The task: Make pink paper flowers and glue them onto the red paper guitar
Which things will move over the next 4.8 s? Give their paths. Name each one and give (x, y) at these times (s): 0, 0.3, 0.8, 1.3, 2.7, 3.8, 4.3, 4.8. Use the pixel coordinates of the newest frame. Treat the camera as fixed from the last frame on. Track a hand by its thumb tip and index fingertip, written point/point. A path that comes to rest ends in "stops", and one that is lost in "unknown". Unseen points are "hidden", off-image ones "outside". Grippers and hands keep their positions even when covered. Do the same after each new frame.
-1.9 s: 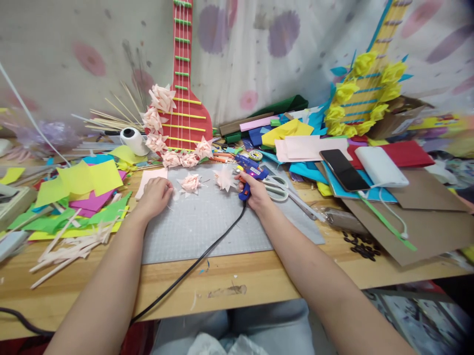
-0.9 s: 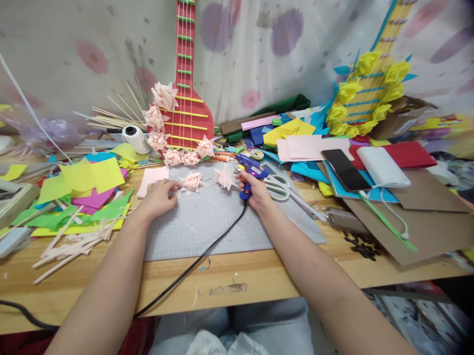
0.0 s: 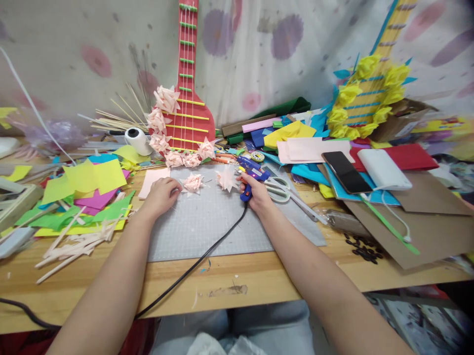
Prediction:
blue hot glue gun: (253, 172) (253, 172) (253, 171) (227, 188) (227, 187) (256, 171) stops
left hand: (177, 192)/(182, 192) (177, 193)/(181, 192) (174, 189)/(171, 188) (193, 190)/(187, 184) (195, 191)/(189, 184) (199, 188)/(192, 183) (219, 167)/(214, 167) (226, 170)/(221, 164)
right hand: (242, 173)/(241, 178) (242, 173)/(241, 177) (241, 172)/(238, 178) (220, 198)/(224, 199) (219, 197)/(221, 197) (245, 169)/(245, 176) stops

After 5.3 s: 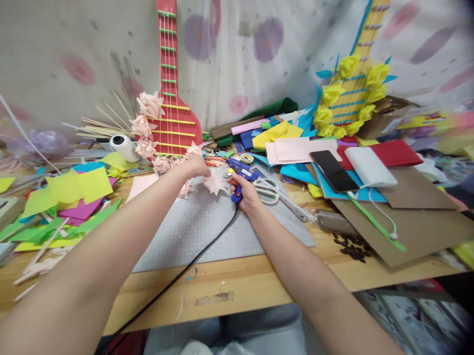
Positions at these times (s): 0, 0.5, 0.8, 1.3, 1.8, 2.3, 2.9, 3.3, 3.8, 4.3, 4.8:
blue hot glue gun: (242, 173) (242, 173) (243, 172) (243, 172) (241, 174) (241, 174) (240, 174) (237, 176) (226, 182) (208, 195) (208, 195)
left hand: (208, 177)/(206, 172) (216, 178)/(210, 172) (214, 183)/(208, 171) (209, 179)/(204, 169) (157, 175)/(160, 177) (150, 204)/(150, 200) (149, 195)/(145, 194) (177, 197)/(176, 193) (175, 194)/(169, 193) stops
right hand: (231, 172)/(230, 180) (232, 172)/(230, 180) (232, 172)/(230, 178) (231, 173)/(229, 181) (230, 175)/(230, 180) (229, 175)/(230, 181) (228, 177)/(229, 182) (224, 179)/(225, 183) (213, 187)/(214, 193) (201, 206)/(202, 205) (200, 206)/(199, 199)

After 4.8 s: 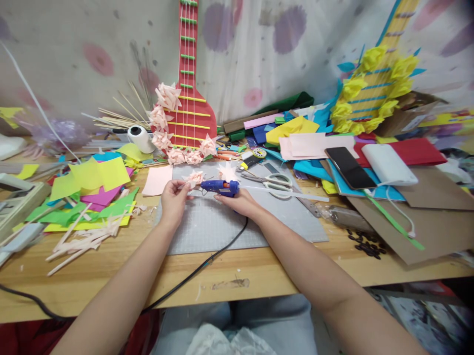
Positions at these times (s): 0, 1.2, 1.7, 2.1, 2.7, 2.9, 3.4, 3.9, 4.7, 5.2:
blue hot glue gun: (223, 186) (224, 186) (223, 186) (224, 186) (260, 166) stops
left hand: (192, 183)/(185, 184) (192, 185)/(185, 185) (194, 185)/(186, 185) (195, 184)/(188, 185) (196, 186)/(184, 186) (196, 185)/(187, 186) (203, 193)/(196, 185) (207, 177)/(203, 178) (225, 170)/(214, 161) (224, 171)/(210, 162)
right hand: (215, 197)/(213, 190) (215, 196)/(216, 194) (215, 197)/(214, 190) (215, 197)/(214, 193) (250, 163)/(250, 173) (248, 165)/(248, 173) stops

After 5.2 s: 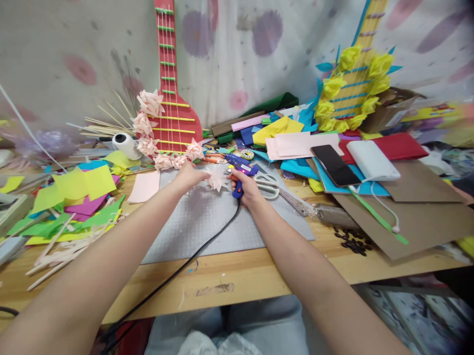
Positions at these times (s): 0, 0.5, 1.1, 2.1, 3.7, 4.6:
blue hot glue gun: (243, 168) (243, 167) (242, 168) (242, 167) hidden (256, 176)
left hand: (210, 175)/(196, 166) (205, 181)/(218, 171) (207, 182)/(221, 169) (204, 187)/(222, 171) (150, 186)/(151, 191) (148, 184)/(153, 198)

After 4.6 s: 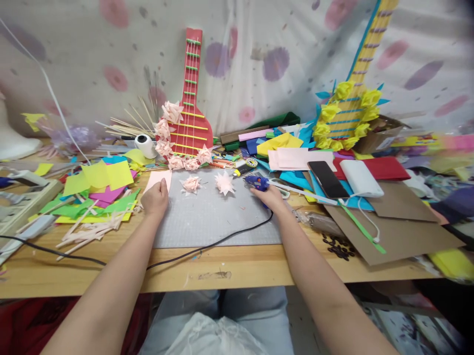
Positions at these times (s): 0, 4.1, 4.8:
left hand: (163, 180)/(166, 193) (140, 153)/(131, 146) (215, 191)/(223, 175)
right hand: (251, 189)/(255, 189) (197, 205)/(195, 201) (251, 199)/(257, 194)

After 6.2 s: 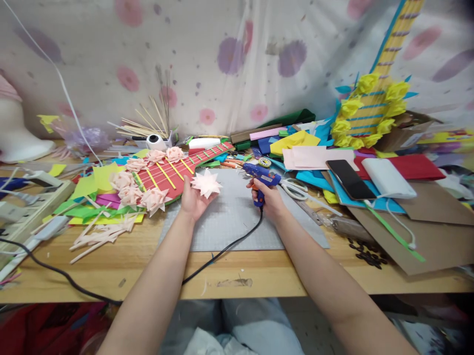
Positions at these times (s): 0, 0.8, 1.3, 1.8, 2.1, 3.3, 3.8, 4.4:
blue hot glue gun: (261, 177) (243, 189) (244, 188) (242, 189) (244, 187) (242, 189) (246, 186) (243, 189)
left hand: (186, 174)/(210, 175) (204, 177)/(208, 182) stops
right hand: (253, 180)/(250, 184) (235, 196)/(237, 199) (235, 194)/(237, 197) (235, 196)/(236, 198) (235, 195)/(237, 198) (235, 197)/(238, 200) (237, 192)/(239, 195) (235, 196)/(237, 198)

